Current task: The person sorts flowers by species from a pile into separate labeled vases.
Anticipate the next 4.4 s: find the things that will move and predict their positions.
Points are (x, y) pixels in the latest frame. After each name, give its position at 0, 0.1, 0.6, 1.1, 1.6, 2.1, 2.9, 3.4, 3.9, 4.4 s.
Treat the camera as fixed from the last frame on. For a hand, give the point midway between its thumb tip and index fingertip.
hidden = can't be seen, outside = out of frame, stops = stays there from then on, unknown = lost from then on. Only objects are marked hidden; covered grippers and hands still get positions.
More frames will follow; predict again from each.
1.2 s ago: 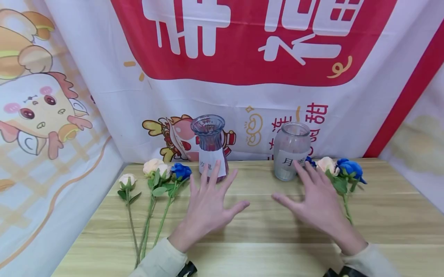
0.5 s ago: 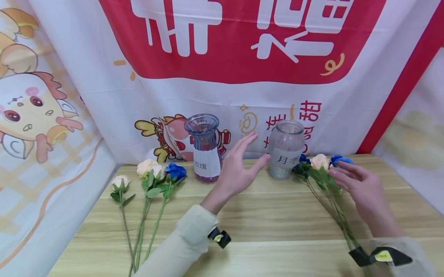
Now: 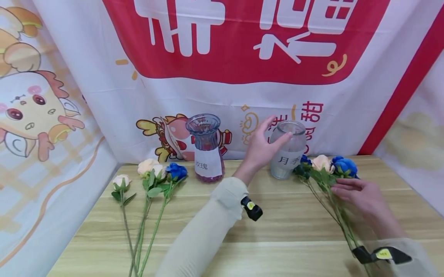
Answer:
large peach rose: (330, 189) (330, 189) (330, 189) (328, 190) (335, 164) (356, 143) (361, 117) (336, 108) (316, 104) (310, 107)
right hand: (330, 183) (331, 184) (328, 192) (327, 190) (329, 170) (346, 145) (345, 116) (321, 111) (303, 113) (304, 125)

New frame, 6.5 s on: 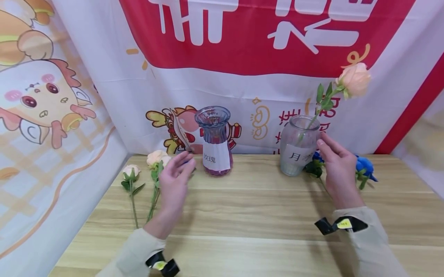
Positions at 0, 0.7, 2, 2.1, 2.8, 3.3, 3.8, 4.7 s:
small peach rosebud: (133, 202) (133, 202) (144, 181) (148, 177) (181, 155) (196, 129) (221, 114) (249, 95)
left hand: (188, 156) (126, 186) (141, 177) (145, 174) (180, 151) (204, 129) (230, 112) (258, 99)

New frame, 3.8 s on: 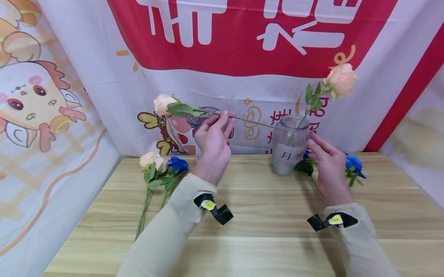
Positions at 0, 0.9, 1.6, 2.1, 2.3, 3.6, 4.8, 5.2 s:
small peach rosebud: (212, 115) (239, 96) (259, 95) (275, 98) (285, 107) stops
left hand: (221, 112) (249, 99) (265, 101) (277, 108) (279, 113) (221, 144) (136, 194) (140, 200)

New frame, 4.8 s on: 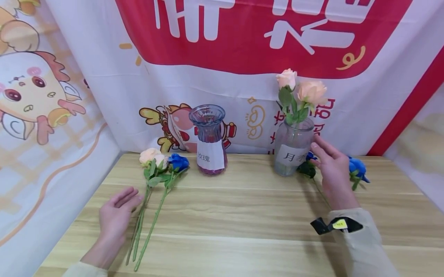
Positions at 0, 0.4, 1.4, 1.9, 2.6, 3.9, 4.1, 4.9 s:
large peach rose: (147, 192) (147, 192) (149, 190) (145, 189) (150, 171) (192, 135) (198, 131) (218, 110)
left hand: (135, 191) (139, 197) (149, 189) (145, 183) (149, 172) (201, 136) (207, 132) (229, 110)

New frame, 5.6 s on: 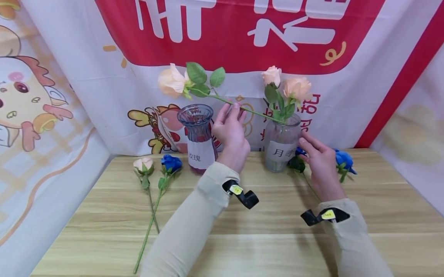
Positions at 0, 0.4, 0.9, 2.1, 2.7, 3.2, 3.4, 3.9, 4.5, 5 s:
large peach rose: (221, 99) (232, 98) (243, 96) (267, 98) (272, 103) (272, 107) stops
left hand: (231, 102) (243, 102) (252, 103) (268, 106) (270, 110) (261, 118) (256, 121) (237, 135) (200, 150) (161, 170)

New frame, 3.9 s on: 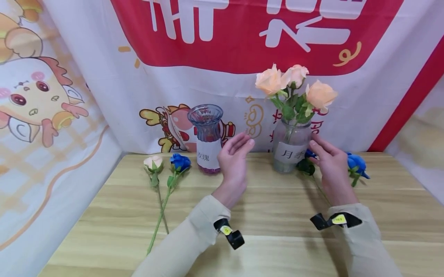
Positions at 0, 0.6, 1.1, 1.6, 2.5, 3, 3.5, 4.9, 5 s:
small peach rosebud: (160, 195) (160, 195) (160, 195) (160, 195) (160, 194) (163, 193) (161, 180) (202, 131) (208, 128)
left hand: (246, 135) (209, 150) (170, 169) (152, 186) (159, 194) (159, 194) (164, 183) (211, 129) (216, 126)

